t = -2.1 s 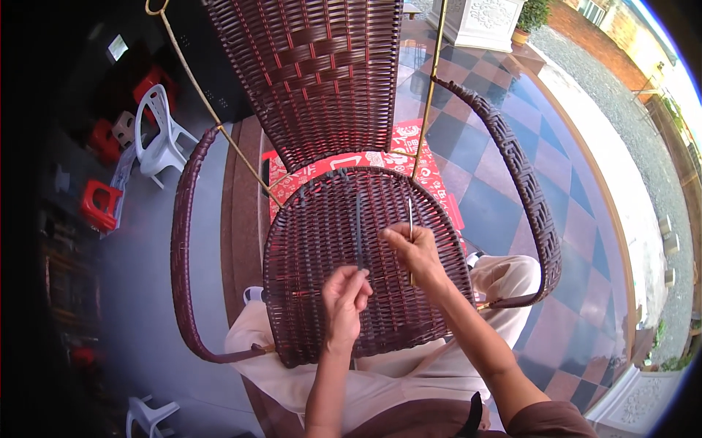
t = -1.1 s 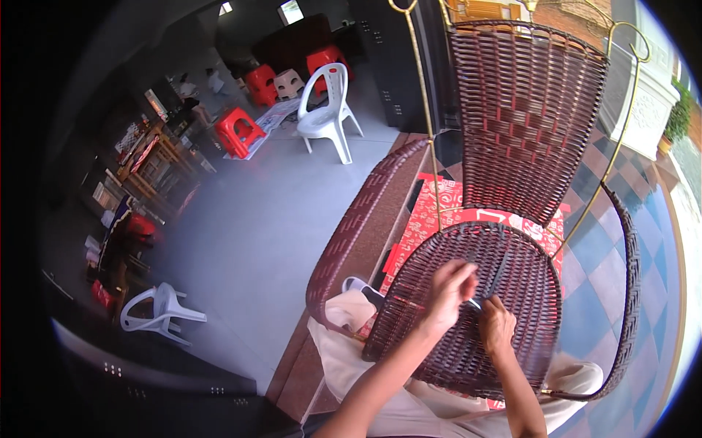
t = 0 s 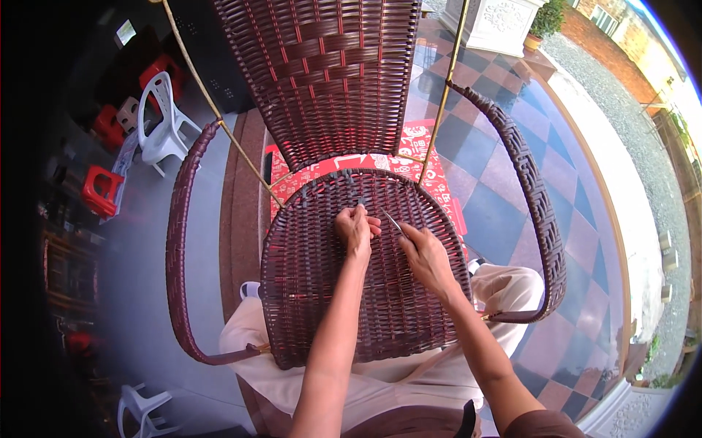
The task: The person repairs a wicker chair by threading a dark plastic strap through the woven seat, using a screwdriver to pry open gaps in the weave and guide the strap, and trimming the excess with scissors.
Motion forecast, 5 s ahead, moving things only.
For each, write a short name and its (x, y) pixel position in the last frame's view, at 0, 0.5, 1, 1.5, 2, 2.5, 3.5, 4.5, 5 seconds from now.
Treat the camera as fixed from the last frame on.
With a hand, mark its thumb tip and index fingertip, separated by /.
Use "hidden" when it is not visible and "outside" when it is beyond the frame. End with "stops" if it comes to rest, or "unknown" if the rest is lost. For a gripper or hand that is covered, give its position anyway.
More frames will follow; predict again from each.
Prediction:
metal flathead screwdriver: (401, 231) (390, 215) (381, 213) (379, 213) (380, 214) (386, 205) (381, 208) stops
right hand: (402, 241)/(402, 225) (391, 217)/(391, 213) (387, 226)/(386, 215) (383, 228)/(383, 210) (382, 228)/(384, 212) (392, 214)/(394, 212) (387, 227)/(386, 206) (390, 214)/(391, 211) (384, 217)/(385, 206)

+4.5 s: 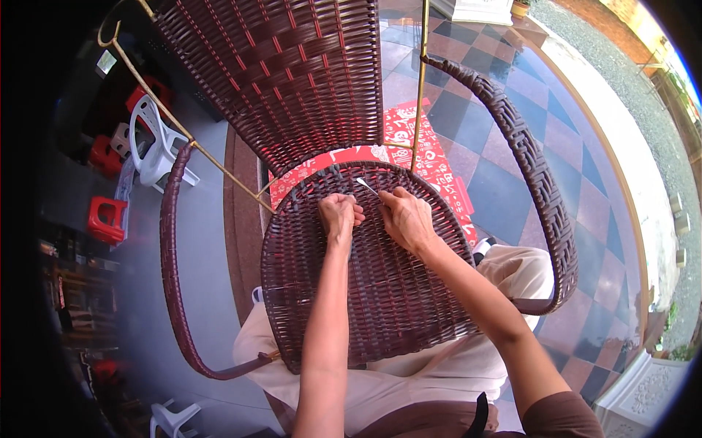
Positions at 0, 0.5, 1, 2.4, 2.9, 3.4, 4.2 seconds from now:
dark gray plastic strap: (351, 196) (353, 196) (353, 195) (353, 191) (354, 191) (356, 191) (355, 216)
right hand: (385, 207)/(386, 203) (380, 210)/(380, 198) (379, 214)/(378, 197) (380, 203)/(381, 196) (381, 199)/(385, 197) (383, 212)/(380, 189) (381, 210)/(380, 194)

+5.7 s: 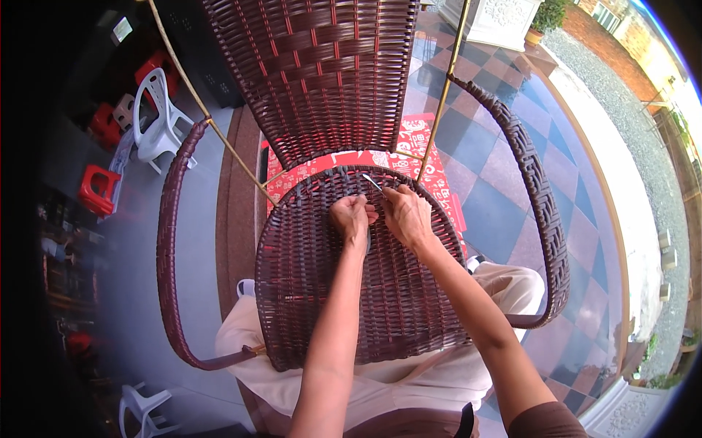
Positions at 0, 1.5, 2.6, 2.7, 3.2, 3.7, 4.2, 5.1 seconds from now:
metal flathead screwdriver: (382, 191) (380, 182) (377, 192) (377, 192) (376, 193) (379, 190) (390, 175) hidden
dark gray plastic strap: (367, 221) (368, 226) (369, 230) (370, 230) (369, 230) (371, 224) (363, 194) (364, 194)
right hand: (386, 201)/(387, 197) (381, 187)/(385, 188) (380, 210)/(382, 192) (380, 211)/(382, 192) (380, 211)/(382, 193) (384, 203)/(385, 194) (398, 180)/(396, 182) (386, 163)/(387, 161)

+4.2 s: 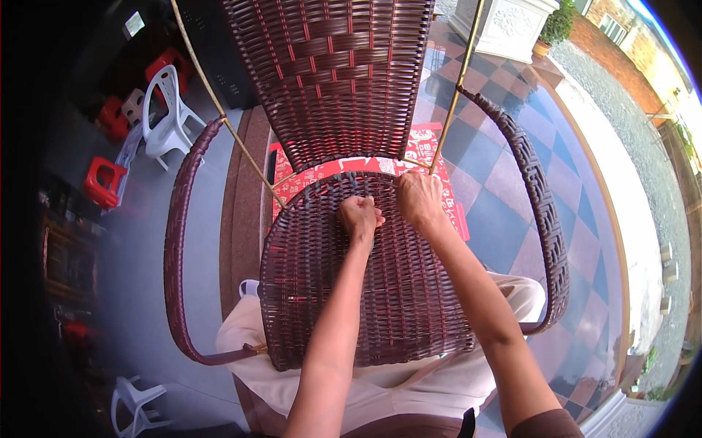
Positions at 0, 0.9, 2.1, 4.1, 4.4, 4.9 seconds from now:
metal flathead screwdriver: (397, 182) hidden hidden (397, 194) stops
dark gray plastic strap: (371, 199) (371, 199) (372, 199) (366, 195) (367, 222) (367, 222)
left hand: (370, 195)/(375, 204) (374, 195)/(377, 204) (371, 194)/(375, 203) (365, 197)/(358, 211) (360, 190)/(354, 181) (363, 192)/(358, 179)
right hand: (405, 186)/(403, 188) (394, 169)/(395, 167) (399, 175)/(402, 178) (397, 198)/(402, 202) stops

